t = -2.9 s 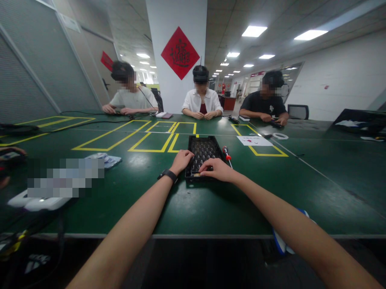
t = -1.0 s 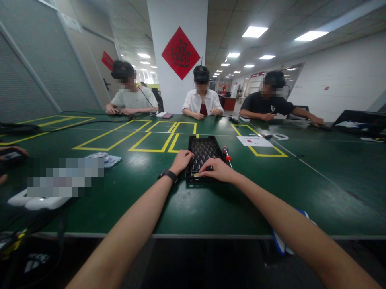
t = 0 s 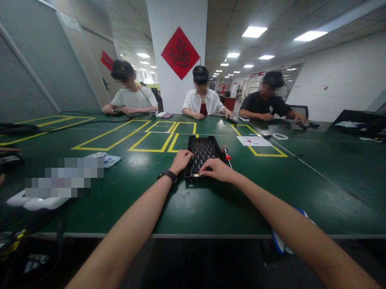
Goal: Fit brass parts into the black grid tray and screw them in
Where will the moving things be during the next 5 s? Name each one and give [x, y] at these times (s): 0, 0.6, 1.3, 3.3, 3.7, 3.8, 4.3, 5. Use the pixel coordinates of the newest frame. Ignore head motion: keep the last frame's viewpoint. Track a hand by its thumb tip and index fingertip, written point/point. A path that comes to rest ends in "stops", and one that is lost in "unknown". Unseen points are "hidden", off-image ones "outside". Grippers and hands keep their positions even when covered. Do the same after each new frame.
red and black screwdriver: [227, 157] [227, 157] [227, 157] [228, 157] [229, 134] [218, 138] [221, 142] [220, 143]
left hand: [192, 154]/[194, 157] [191, 154]/[194, 157] [190, 154]/[194, 156] [189, 156]/[192, 155] [189, 155]/[194, 156] [190, 155]/[194, 156] [205, 164]/[201, 164] [205, 163]/[202, 163]
right hand: [201, 174]/[200, 174] [202, 175]/[200, 174] [203, 162]/[203, 161] [225, 154]/[228, 153] [224, 139]/[220, 145] [218, 139]/[213, 143] [215, 145]/[212, 146] [216, 145]/[211, 146]

